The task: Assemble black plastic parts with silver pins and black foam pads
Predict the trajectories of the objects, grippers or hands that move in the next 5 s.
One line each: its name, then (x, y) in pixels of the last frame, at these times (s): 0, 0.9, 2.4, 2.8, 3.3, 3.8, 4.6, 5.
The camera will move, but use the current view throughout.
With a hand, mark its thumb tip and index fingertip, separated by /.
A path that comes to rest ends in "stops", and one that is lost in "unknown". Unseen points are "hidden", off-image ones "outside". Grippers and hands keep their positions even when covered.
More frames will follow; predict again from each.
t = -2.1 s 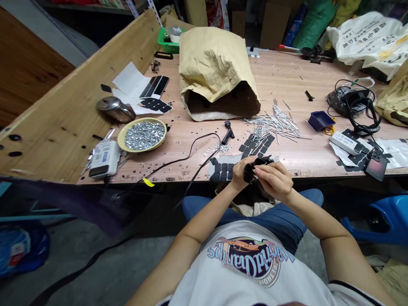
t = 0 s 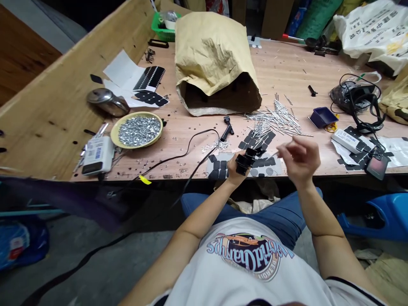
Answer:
black cable with yellow tag: (187, 152) (187, 152) (187, 152) (178, 155) (178, 147) (182, 145) stops
black plastic part with pin: hidden hidden (261, 166) (262, 166) (261, 166) (254, 167) (249, 174) (251, 176)
left hand: (250, 160)/(248, 154) (252, 162)/(250, 157) (253, 167)/(257, 154) (189, 148)/(192, 148) (197, 147)/(199, 144) (223, 148)/(222, 150) (235, 158)/(228, 152) (242, 163)/(238, 157)
right hand: (279, 150)/(287, 135) (252, 178)/(244, 176) unknown

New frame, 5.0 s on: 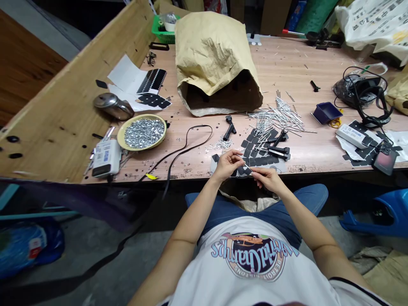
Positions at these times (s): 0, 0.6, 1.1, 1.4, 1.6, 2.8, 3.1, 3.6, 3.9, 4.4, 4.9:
black plastic part with pin: (255, 174) (274, 179) (273, 179) (267, 178) (263, 177) (258, 179) hidden hidden hidden hidden hidden
black plastic part with pin: (280, 150) (280, 150) (280, 150) (280, 150) (280, 150) (280, 150) (277, 150) (271, 149) (268, 152) (256, 163) (257, 171)
left hand: (246, 162)/(241, 156) (245, 162)/(241, 154) (229, 150)/(228, 152) (229, 150)/(228, 153) (232, 151)/(231, 154) (250, 169)/(249, 172) (252, 173)/(251, 171) (232, 144)/(234, 143) (232, 142)/(234, 142) (242, 147)/(235, 145) (245, 159)/(242, 148)
right hand: (251, 174)/(246, 170) (269, 170)/(265, 167) (267, 173)/(264, 170) (273, 169)/(269, 167) (258, 173)/(255, 170) (259, 170)/(252, 168) (272, 153)/(271, 149) (266, 149)/(266, 151) (262, 152)/(259, 153) (249, 158)/(245, 158) (249, 166)/(249, 171)

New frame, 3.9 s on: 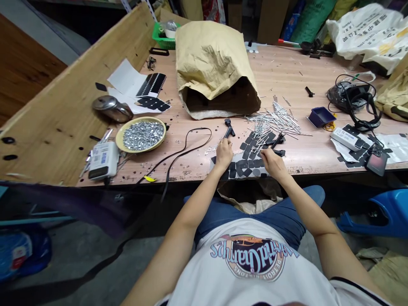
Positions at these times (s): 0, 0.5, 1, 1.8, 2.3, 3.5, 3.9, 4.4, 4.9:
black plastic part with pin: (266, 154) (254, 165) (256, 172) (258, 175) (258, 175) (258, 176) (261, 175) (260, 175) (264, 176)
left hand: (231, 144)/(232, 144) (241, 149)/(234, 148) (244, 161)/(240, 150) (249, 163)/(245, 150) (250, 162)/(245, 150) (252, 165)/(249, 150) (249, 163)/(247, 149) (251, 160)/(244, 148) (249, 158)/(240, 147)
right hand: (260, 154)/(257, 155) (247, 160)/(243, 160) (247, 168)/(247, 172) (250, 170)/(251, 175) (251, 170)/(251, 175) (253, 172)/(253, 177) (254, 172)/(253, 175) (255, 170)/(254, 175) (261, 168)/(259, 172)

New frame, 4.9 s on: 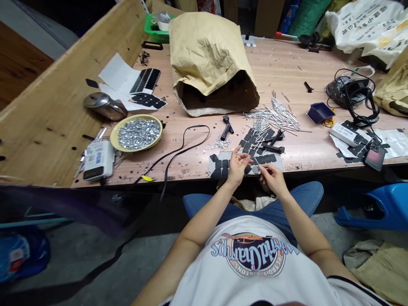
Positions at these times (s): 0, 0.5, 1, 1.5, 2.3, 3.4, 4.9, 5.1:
black plastic part with pin: (264, 173) (279, 171) (266, 173) (265, 174) hidden hidden hidden hidden
black plastic part with pin: (274, 150) (274, 150) (274, 150) (274, 150) (273, 148) (251, 163) (254, 167) (268, 165)
left hand: (248, 156)/(239, 144) (236, 152)/(233, 149) (233, 151)/(232, 150) (235, 153)/(234, 152) (222, 150)/(223, 150) (237, 154)/(231, 143) (244, 161)/(246, 161) (246, 163)/(246, 153)
right hand: (261, 165)/(258, 169) (269, 166)/(266, 170) (265, 168)/(262, 171) (257, 173)/(255, 176) (261, 146)/(255, 146) (241, 160)/(241, 165) (246, 163)/(247, 171) (262, 160)/(259, 163)

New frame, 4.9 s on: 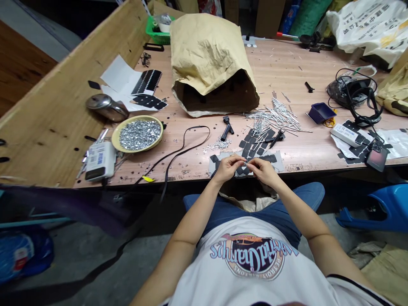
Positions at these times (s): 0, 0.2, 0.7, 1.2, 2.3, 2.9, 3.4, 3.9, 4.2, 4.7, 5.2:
black plastic part with pin: (254, 168) (268, 166) (270, 167) (271, 168) (271, 175) (258, 184) hidden hidden hidden hidden hidden
black plastic part with pin: (278, 137) (278, 137) (278, 137) (278, 137) (278, 137) (278, 137) (277, 139) (268, 149) (254, 158) (256, 162) (258, 164)
left hand: (245, 162)/(246, 161) (246, 164)/(246, 154) (237, 155)/(239, 154) (241, 155)/(242, 155) (245, 156)/(245, 156) (226, 149)/(227, 150) (220, 147)/(221, 147) (230, 145)/(231, 145) (239, 148)/(236, 148) (242, 154)/(240, 155) (246, 159)/(245, 160)
right hand: (246, 164)/(247, 171) (262, 160)/(259, 163) (267, 166)/(261, 167) (264, 166)/(260, 166) (270, 172)/(265, 167) (251, 186)/(248, 183) (272, 150)/(265, 148) (262, 150)/(256, 150) (245, 156)/(242, 157) (248, 160)/(247, 164) (248, 160)/(253, 168)

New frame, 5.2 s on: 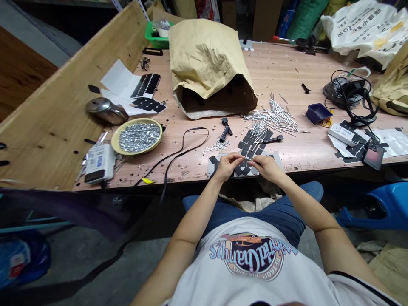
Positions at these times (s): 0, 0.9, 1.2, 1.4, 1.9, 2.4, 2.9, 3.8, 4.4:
black plastic part with pin: (256, 164) (255, 165) (254, 166) (253, 165) (254, 171) (262, 176) (269, 176) (257, 184) hidden
left hand: (245, 159)/(244, 160) (244, 160)/(242, 159) (244, 160)/(244, 160) (244, 161)/(244, 160) (242, 156)/(241, 160) (236, 152)/(238, 154) (232, 151)/(234, 154) (232, 153)/(235, 157) (217, 150)/(217, 151)
right hand: (247, 161)/(251, 168) (248, 163)/(249, 166) (246, 164)/(248, 168) (246, 164)/(248, 168) (248, 174)/(244, 165) (266, 175)/(260, 170) (267, 173)/(261, 169) (256, 187)/(249, 183) (263, 145)/(258, 143)

